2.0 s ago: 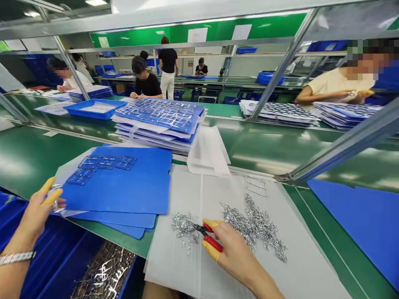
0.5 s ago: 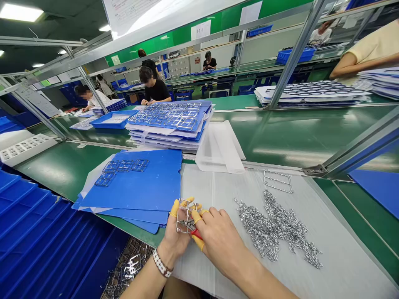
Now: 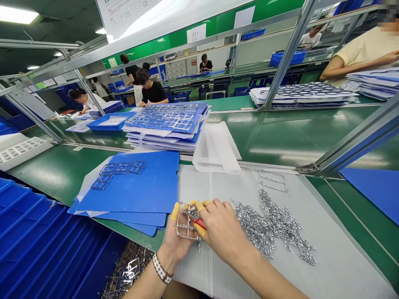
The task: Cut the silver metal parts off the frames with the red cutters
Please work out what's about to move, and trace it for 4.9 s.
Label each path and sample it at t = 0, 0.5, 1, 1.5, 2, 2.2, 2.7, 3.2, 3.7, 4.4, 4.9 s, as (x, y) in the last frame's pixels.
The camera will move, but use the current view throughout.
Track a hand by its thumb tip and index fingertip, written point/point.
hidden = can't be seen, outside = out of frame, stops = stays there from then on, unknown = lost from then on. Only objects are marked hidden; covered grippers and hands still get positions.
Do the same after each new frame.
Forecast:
red-handled cutters: (198, 222) (199, 223) (209, 225) (207, 225) (204, 232) (204, 232) (214, 216) (201, 218) (196, 227) stops
silver metal frame: (187, 222) (189, 224) (191, 223) (192, 225) (189, 218) (189, 219) (190, 218) (185, 212) (184, 214) (186, 218) (186, 218)
left hand: (181, 203)/(195, 203) (184, 205)/(196, 206) (183, 204)/(201, 208) (184, 205)/(202, 210) (181, 200)/(199, 203) (181, 201)/(200, 205) (185, 208)/(189, 196) (179, 205)/(172, 189) (170, 198)/(186, 193) (173, 201)/(189, 197) (174, 200)/(188, 197)
right hand: (199, 220)/(197, 207) (203, 221)/(201, 214) (212, 223)/(210, 217) (219, 224)/(212, 221) (209, 232)/(208, 226) (210, 231)/(208, 227) (207, 219)/(208, 214) (202, 215)/(196, 208) (196, 230)/(193, 217) (194, 224)/(194, 211) (196, 225)/(195, 216)

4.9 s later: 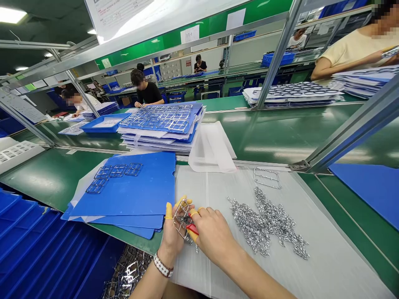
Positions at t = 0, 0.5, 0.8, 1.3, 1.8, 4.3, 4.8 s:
red-handled cutters: (192, 227) (197, 217) (197, 217) (202, 222) (201, 222) hidden (212, 225)
silver metal frame: (133, 169) (133, 169) (133, 169) (133, 169) (133, 169) (131, 170) (140, 178)
left hand: (170, 201)/(185, 198) (171, 201)/(186, 198) (171, 202)/(186, 198) (169, 200)/(185, 196) (167, 200)/(184, 195) (143, 174)/(140, 168) (150, 179)/(141, 170)
right hand: (193, 225)/(192, 217) (198, 216)/(200, 211) (200, 216)/(200, 212) (205, 222)/(205, 216) (206, 222)/(205, 218) unknown

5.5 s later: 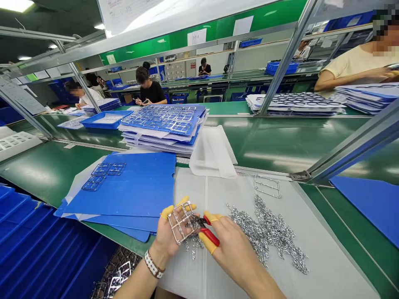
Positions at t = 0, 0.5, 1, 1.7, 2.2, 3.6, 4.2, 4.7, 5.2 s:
red-handled cutters: (208, 231) (192, 231) (193, 231) (194, 231) (193, 231) (204, 225) (204, 225) (209, 232) (204, 230)
silver metal frame: (183, 222) (184, 224) (184, 225) (185, 223) (186, 223) (191, 227) (191, 227) (189, 222) (191, 223)
left hand: (175, 203)/(187, 196) (171, 205)/(189, 201) (172, 205)/(188, 200) (173, 206)/(188, 200) (173, 206)/(188, 200) (176, 207)/(194, 206) (176, 207)/(195, 205) (172, 203)/(192, 201) (172, 204)/(190, 200)
right hand: (206, 231)/(202, 214) (192, 232)/(189, 220) (193, 232)/(191, 222) (196, 232)/(192, 220) (197, 232)/(193, 221) (204, 224)/(203, 215) (204, 225)/(205, 219) (211, 230)/(210, 224) (208, 231)/(207, 226)

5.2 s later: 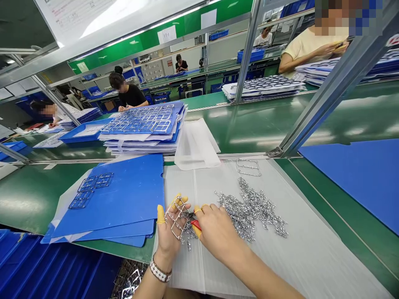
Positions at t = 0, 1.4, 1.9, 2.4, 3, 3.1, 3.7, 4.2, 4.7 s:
red-handled cutters: (195, 222) (199, 204) (178, 237) (184, 222) (184, 224) (184, 224) (191, 214) (191, 213) (195, 221)
silver metal frame: (178, 218) (179, 209) (175, 208) (173, 218) (175, 220) (175, 219) (176, 220) (178, 218) (178, 216)
left hand: (161, 204)/(178, 196) (175, 211)/(176, 194) (159, 201)/(172, 191) (155, 204)/(174, 194) (159, 206)/(176, 196) (159, 206)/(176, 196) (161, 204)/(180, 197) (162, 204)/(180, 196) (157, 202)/(178, 195)
right hand: (198, 222)/(198, 217) (190, 207)/(191, 207) (184, 228)/(172, 227) (183, 223)/(182, 214) (184, 224)/(183, 215) (185, 224)/(182, 214) (190, 214)/(190, 205) (193, 214)/(193, 207) (197, 219)/(197, 215)

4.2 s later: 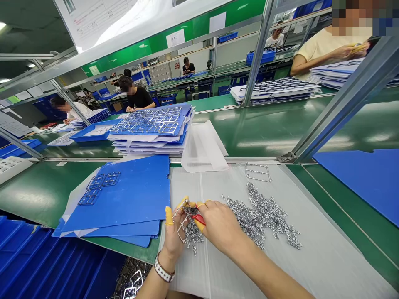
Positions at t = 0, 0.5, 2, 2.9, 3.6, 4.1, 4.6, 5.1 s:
red-handled cutters: (198, 217) (201, 225) (197, 233) (220, 222) (218, 228) (215, 232) (210, 241) (189, 226)
silver metal frame: (184, 221) (184, 219) (180, 215) (86, 281) hidden hidden hidden hidden
silver metal frame: (89, 197) (89, 197) (89, 197) (89, 197) (96, 201) (113, 199) (126, 208) (174, 222)
left hand: (168, 205)/(187, 199) (164, 203)/(185, 198) (163, 203)/(181, 196) (82, 264)/(97, 247) (102, 208)/(101, 207) (126, 202)/(118, 189) (103, 201)/(126, 187) (164, 206)/(176, 198)
right hand: (200, 218)/(200, 211) (204, 223)/(204, 219) (203, 231)/(199, 225) (215, 225)/(215, 216) unknown

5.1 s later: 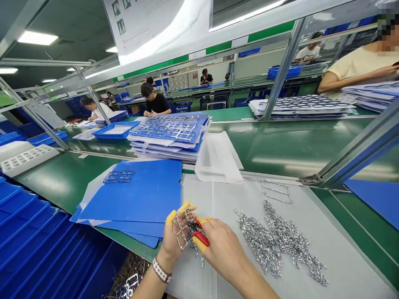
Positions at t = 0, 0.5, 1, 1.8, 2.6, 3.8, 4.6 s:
red-handled cutters: (199, 233) (195, 235) (206, 232) (204, 229) (207, 237) (211, 229) (192, 241)
left hand: (176, 209)/(188, 203) (177, 211)/(189, 205) (178, 210)/(193, 206) (180, 211)/(195, 208) (176, 208)/(192, 204) (180, 212)/(186, 199) unknown
right hand: (200, 236)/(195, 220) (195, 237)/(193, 220) (207, 232)/(206, 226) (207, 230)/(207, 226) (211, 238)/(210, 232) (206, 230)/(205, 226) (197, 234)/(188, 230)

